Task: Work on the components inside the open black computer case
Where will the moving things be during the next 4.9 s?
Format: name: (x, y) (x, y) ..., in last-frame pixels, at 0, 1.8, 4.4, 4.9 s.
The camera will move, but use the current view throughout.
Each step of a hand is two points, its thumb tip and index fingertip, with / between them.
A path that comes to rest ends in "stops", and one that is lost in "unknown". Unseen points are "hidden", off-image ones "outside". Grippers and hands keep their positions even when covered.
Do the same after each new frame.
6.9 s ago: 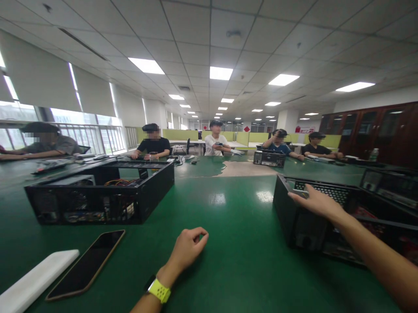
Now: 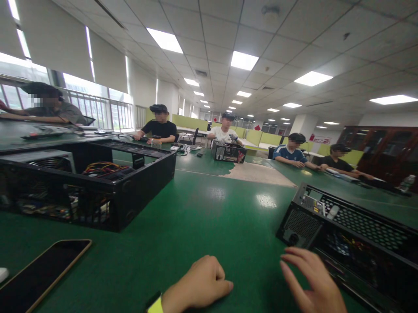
right hand: (282, 268)/(280, 258) (272, 256)/(265, 244) (271, 257)/(263, 243) (272, 260)/(264, 246)

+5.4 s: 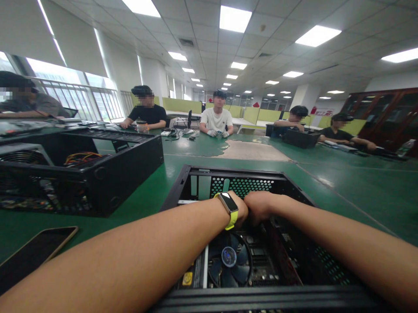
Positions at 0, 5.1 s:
left hand: (232, 231)/(237, 225) (131, 260)/(82, 280)
right hand: (255, 226)/(251, 218) (305, 181)/(317, 193)

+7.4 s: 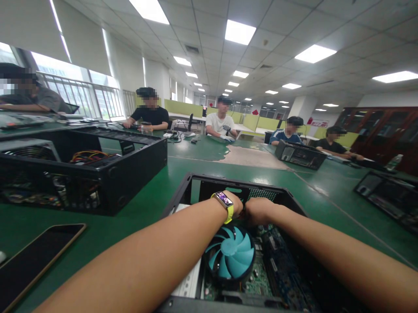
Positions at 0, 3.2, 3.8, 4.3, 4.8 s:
open black computer case with teal fan: (242, 248) (242, 248) (234, 201) (228, 167) (215, 157)
right hand: (250, 226)/(250, 219) (245, 213)/(245, 210) unknown

